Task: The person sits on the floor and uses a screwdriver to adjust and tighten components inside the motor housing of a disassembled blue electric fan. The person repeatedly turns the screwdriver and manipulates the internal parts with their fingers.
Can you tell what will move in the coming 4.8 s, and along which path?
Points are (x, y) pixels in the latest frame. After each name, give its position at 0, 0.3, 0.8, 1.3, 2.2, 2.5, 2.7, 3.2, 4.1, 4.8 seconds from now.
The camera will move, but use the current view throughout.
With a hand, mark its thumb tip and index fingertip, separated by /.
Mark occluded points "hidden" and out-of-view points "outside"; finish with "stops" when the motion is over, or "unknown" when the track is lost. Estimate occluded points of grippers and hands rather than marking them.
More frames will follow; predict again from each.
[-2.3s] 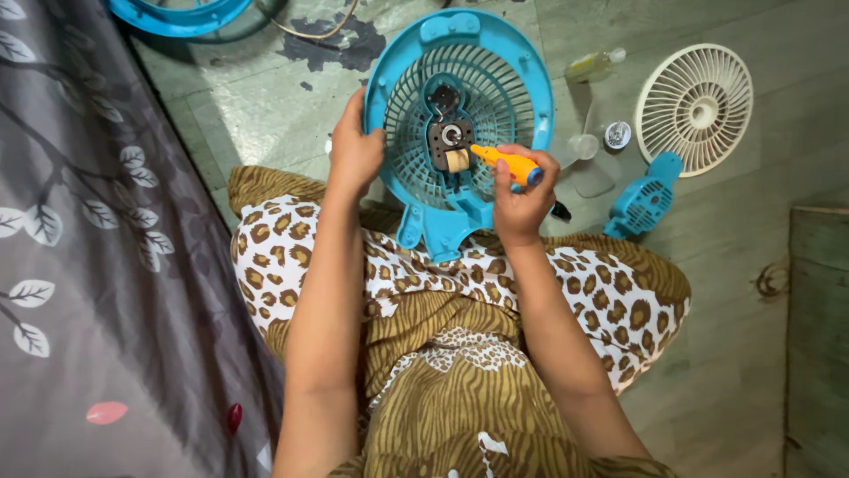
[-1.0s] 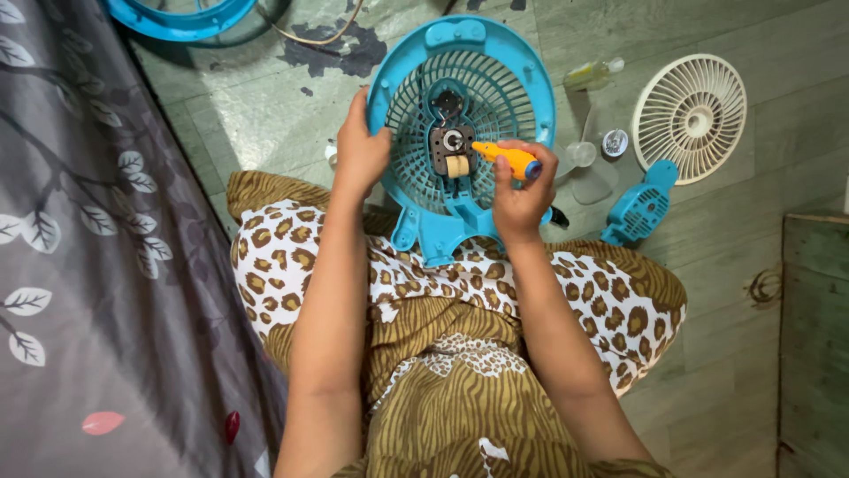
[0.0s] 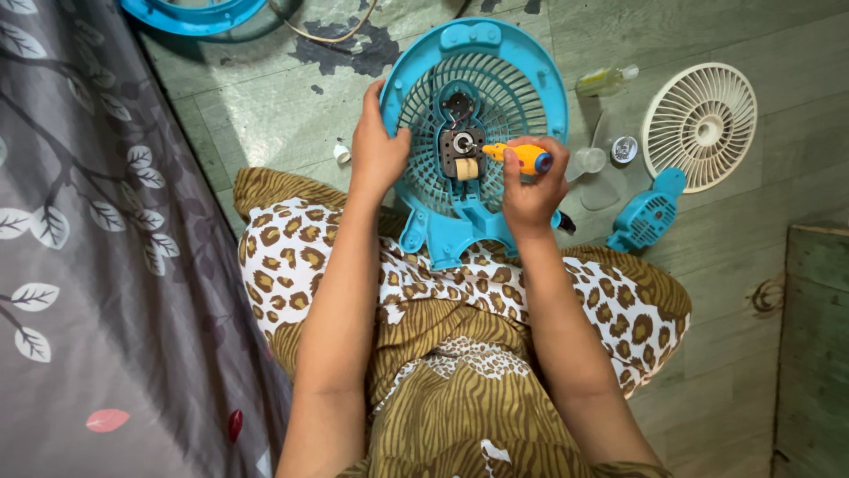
orange screwdriver with blue cap: (515, 157) (524, 160) (544, 156) (559, 150) (590, 136) (599, 131) (615, 119) (599, 129) (474, 176) (470, 168)
left hand: (401, 129)/(380, 78) (400, 129)/(381, 79) (405, 125)/(375, 71) (456, 151)/(459, 129) (456, 158)/(468, 139) (455, 159)/(465, 142) (454, 156)/(465, 141) (459, 155)/(468, 140) (445, 177)/(435, 128) (440, 173)/(436, 127)
right hand: (508, 150)/(535, 139) (516, 153)/(536, 149) (549, 147)/(566, 145) (543, 151)/(571, 147) (513, 170)/(552, 162) (525, 160)/(558, 149) (540, 146)/(570, 138) (511, 151)/(550, 134) (465, 214)/(481, 201) (484, 193)/(500, 185)

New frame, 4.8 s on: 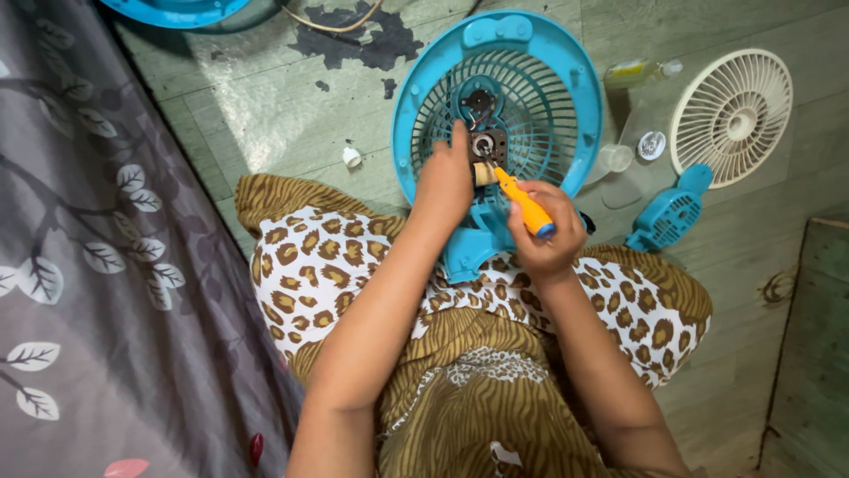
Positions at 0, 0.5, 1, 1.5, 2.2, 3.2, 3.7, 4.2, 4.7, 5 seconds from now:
orange screwdriver with blue cap: (520, 199) (521, 201) (605, 198) (591, 124) stops
left hand: (459, 169)/(456, 120) (459, 169)/(456, 119) (468, 172)/(445, 111) (417, 100)/(398, 73) (465, 194)/(470, 159) (492, 231)/(473, 159) stops
right hand: (513, 201)/(532, 194) (512, 205)/(530, 199) (631, 199)/(675, 187) (583, 134)/(610, 84) (555, 138)/(564, 123) (484, 142)/(489, 136) stops

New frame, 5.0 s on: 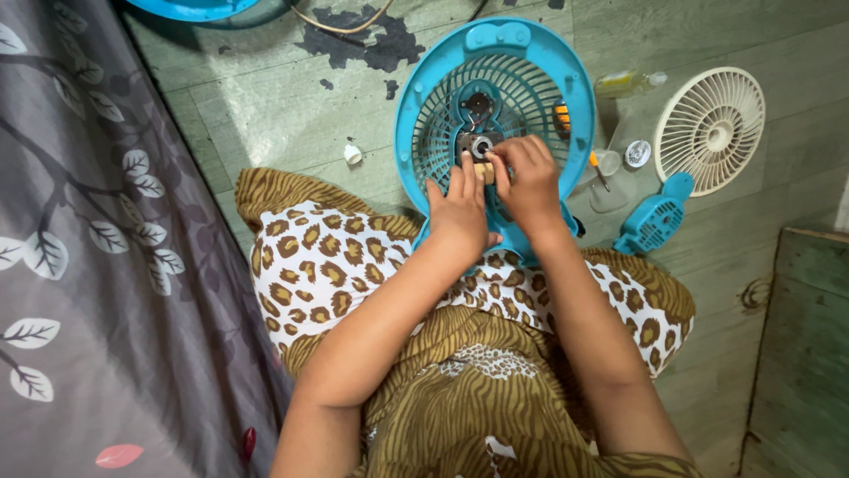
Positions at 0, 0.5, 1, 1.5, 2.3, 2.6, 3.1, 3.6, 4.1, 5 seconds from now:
blue fan housing with motor: (494, 137) (494, 139) (496, 137) (508, 149) (512, 155) (517, 152) (496, 144) (499, 149) (505, 142) (502, 140)
left hand: (498, 242)/(476, 170) (497, 242)/(478, 170) (503, 231)/(487, 158) (434, 110)/(399, 73) (442, 142)/(424, 103) (444, 151)/(430, 107) (432, 135)/(392, 103) (432, 143)/(404, 108) (430, 134)/(395, 101) (428, 135)/(397, 100)
right hand: (492, 155)/(498, 154) (492, 158)/(498, 152) (499, 160)/(506, 140) (603, 195)/(632, 173) (607, 225)/(625, 214) (606, 220)/(623, 217) (576, 204)/(597, 188) (464, 169)/(514, 124) (467, 162)/(510, 131) (470, 161)/(510, 132)

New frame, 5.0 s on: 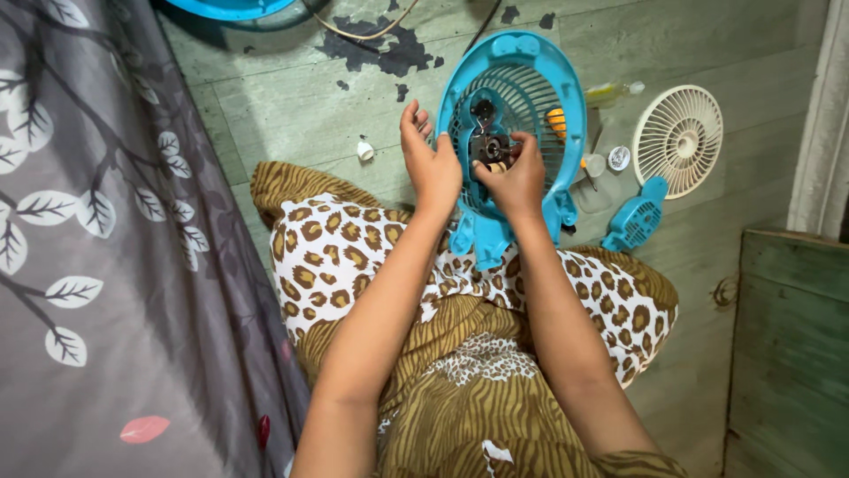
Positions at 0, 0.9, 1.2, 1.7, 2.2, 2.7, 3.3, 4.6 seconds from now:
left hand: (441, 137)/(412, 103) (437, 135)/(411, 104) (433, 136)/(409, 105) (435, 136)/(409, 105) (434, 135)/(410, 102) (435, 133)/(408, 101) (436, 131)/(415, 99) (461, 173)/(441, 144)
right hand: (476, 165)/(515, 137) (472, 166)/(509, 136) (470, 167)/(510, 137) (505, 156)/(516, 150) (508, 152)/(518, 149) (508, 152)/(516, 151) (509, 148)/(516, 147) (525, 152)/(530, 151)

